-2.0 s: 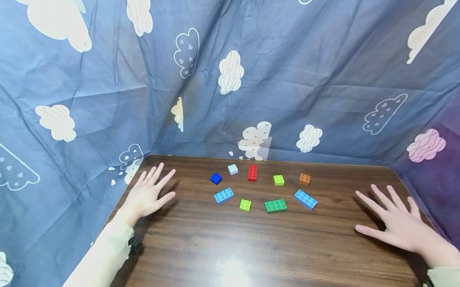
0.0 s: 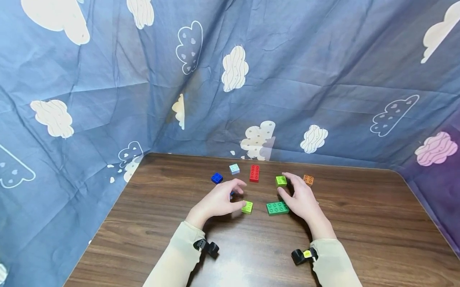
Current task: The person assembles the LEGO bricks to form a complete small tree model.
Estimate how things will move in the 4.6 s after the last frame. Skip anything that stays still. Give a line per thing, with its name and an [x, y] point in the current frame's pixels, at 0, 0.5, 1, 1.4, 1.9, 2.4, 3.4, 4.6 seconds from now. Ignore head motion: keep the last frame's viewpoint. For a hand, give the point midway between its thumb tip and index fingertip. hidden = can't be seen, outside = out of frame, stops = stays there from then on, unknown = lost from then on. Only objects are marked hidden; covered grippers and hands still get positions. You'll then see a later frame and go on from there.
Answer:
lime green square brick: [247, 207] [247, 207] [247, 206] [248, 205] [250, 203] [252, 201] [261, 198] [261, 199]
lime green square brick: [281, 181] [281, 181] [279, 182] [277, 185] [276, 185] [270, 185] [266, 192] [263, 192]
light blue long brick: hidden hidden [318, 197] [318, 198] [314, 195] [310, 193] stops
left hand: [253, 194] [258, 202] [259, 205] [256, 207] [259, 204] [260, 202] [268, 198] [267, 196]
right hand: [289, 181] [290, 181] [288, 182] [283, 185] [282, 186] [278, 185] [273, 192] [269, 192]

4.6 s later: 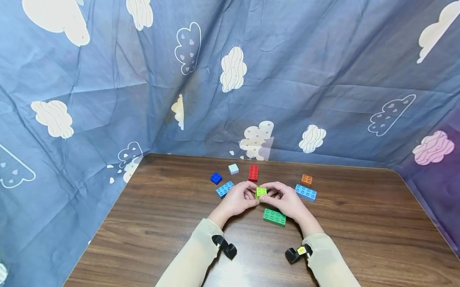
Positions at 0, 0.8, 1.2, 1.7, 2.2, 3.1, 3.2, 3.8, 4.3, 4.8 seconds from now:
left hand: [266, 196] [266, 196] [265, 196] [266, 196] [267, 196] [262, 187] [259, 182] [234, 166] [221, 167] [217, 174]

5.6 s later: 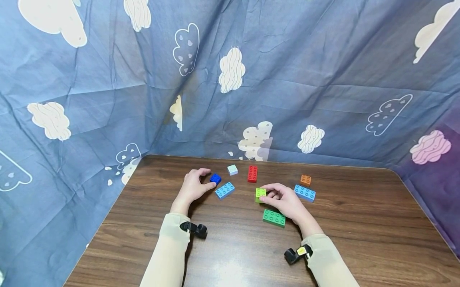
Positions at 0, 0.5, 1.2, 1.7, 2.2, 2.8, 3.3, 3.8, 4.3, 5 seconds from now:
dark blue square brick: [215, 179] [215, 179] [210, 179] [214, 175] [220, 169] [237, 172] [246, 177] [256, 186] [260, 190] [261, 191]
left hand: [220, 177] [223, 179] [220, 178] [222, 174] [229, 168] [246, 171] [255, 177] [266, 185] [269, 190] [270, 191]

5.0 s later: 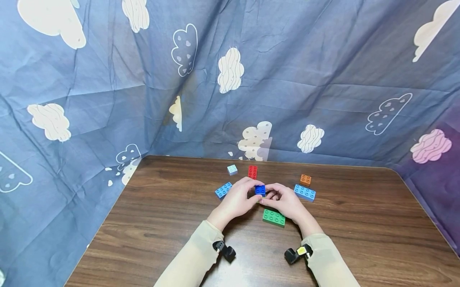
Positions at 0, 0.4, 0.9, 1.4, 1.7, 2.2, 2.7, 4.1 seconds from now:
left hand: [270, 190] [270, 190] [270, 192] [270, 192] [270, 192] [260, 185] [237, 173] [237, 188]

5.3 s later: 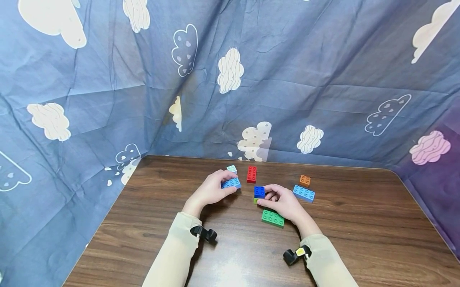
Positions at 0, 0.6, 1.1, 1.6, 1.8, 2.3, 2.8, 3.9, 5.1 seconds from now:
light blue long brick: [231, 184] [242, 185] [249, 187] stops
left hand: [244, 184] [257, 183] [263, 185] stops

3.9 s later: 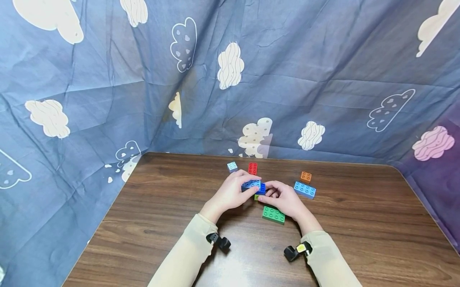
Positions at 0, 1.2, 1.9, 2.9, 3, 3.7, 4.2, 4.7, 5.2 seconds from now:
green long brick: [274, 214] [274, 214] [274, 214] [277, 204] [277, 203] [280, 202] [285, 193] [284, 184] [276, 186]
right hand: [268, 193] [268, 193] [278, 201] [281, 204] [282, 203] [283, 203] [289, 193] [286, 185] [279, 186]

